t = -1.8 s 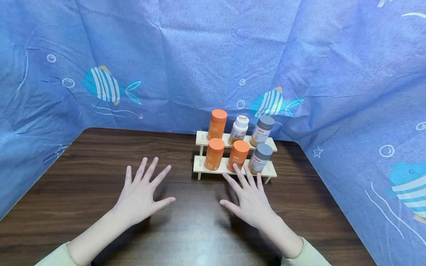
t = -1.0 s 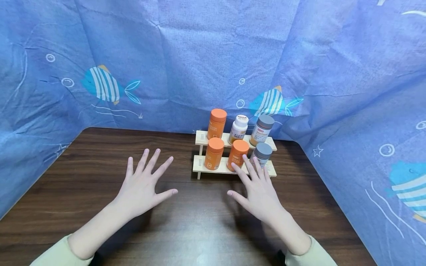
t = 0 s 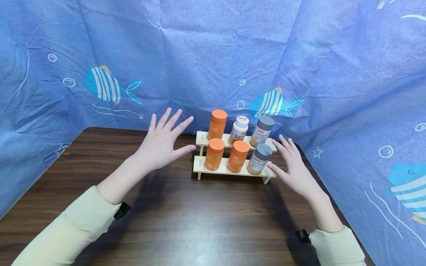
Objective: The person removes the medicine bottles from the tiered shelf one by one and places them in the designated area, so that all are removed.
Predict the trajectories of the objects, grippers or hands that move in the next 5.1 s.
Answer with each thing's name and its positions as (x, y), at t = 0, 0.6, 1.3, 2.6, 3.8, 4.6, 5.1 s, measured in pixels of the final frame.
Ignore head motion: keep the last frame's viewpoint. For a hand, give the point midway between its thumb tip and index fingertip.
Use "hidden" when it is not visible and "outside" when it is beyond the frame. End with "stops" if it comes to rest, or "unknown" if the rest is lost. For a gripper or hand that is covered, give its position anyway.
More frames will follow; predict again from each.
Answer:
orange medicine bottle: (218, 124) (218, 124) (218, 124) (217, 125) (207, 123) (188, 125) (179, 128)
right hand: (271, 153) (279, 156) (272, 165) (270, 168) stops

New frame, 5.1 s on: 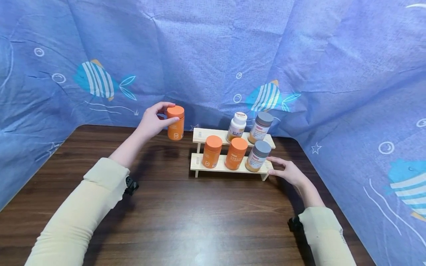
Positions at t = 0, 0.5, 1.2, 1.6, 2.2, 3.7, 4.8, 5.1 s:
orange medicine bottle: (176, 123) (171, 129) (172, 138) stops
left hand: (176, 111) (170, 118) (170, 129) (171, 130) (170, 129) (193, 105) (227, 107) (234, 111)

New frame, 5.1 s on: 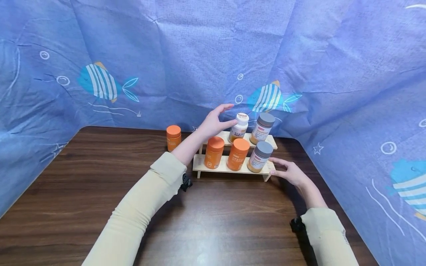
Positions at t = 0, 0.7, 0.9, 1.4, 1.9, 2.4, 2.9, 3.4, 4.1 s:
white bottle with yellow label: (239, 127) (239, 128) (238, 127) (237, 127) (233, 124) (224, 119) (211, 118) (196, 117) (175, 120)
left hand: (236, 112) (246, 117) (246, 117) (244, 116) (240, 112) (229, 106) (215, 103) (199, 102) (177, 107)

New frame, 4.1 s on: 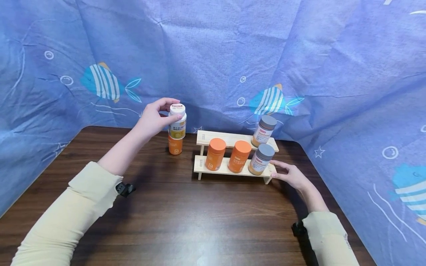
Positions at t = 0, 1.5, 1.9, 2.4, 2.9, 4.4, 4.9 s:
white bottle with yellow label: (177, 121) (155, 136) stops
left hand: (180, 108) (154, 125) (153, 128) (154, 130) (153, 130) (161, 110) (175, 106)

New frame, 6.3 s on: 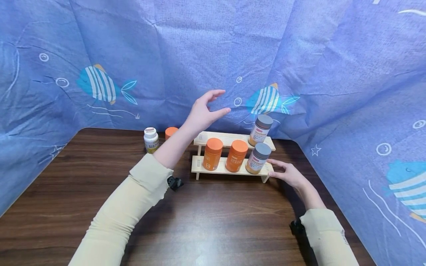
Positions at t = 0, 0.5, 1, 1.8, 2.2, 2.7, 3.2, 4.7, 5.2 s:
gray-capped medicine bottle: (260, 130) (260, 130) (260, 130) (260, 131) (260, 131) (258, 127) (253, 120) (210, 110) (190, 110)
left hand: (228, 99) (249, 108) (261, 115) (268, 121) (267, 121) (266, 117) (259, 109) (211, 95) (190, 97)

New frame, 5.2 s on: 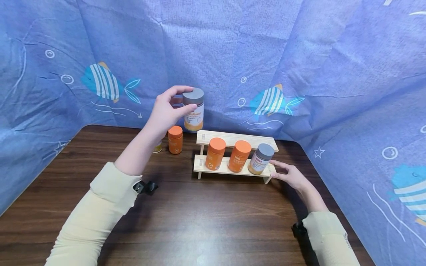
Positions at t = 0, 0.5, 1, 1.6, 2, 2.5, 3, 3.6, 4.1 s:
gray-capped medicine bottle: (194, 109) (174, 111) (152, 111) (135, 118) (135, 123) (134, 132) (131, 138) stops
left hand: (194, 96) (172, 98) (149, 99) (132, 107) (132, 114) (130, 123) (127, 128) (127, 129) (126, 123)

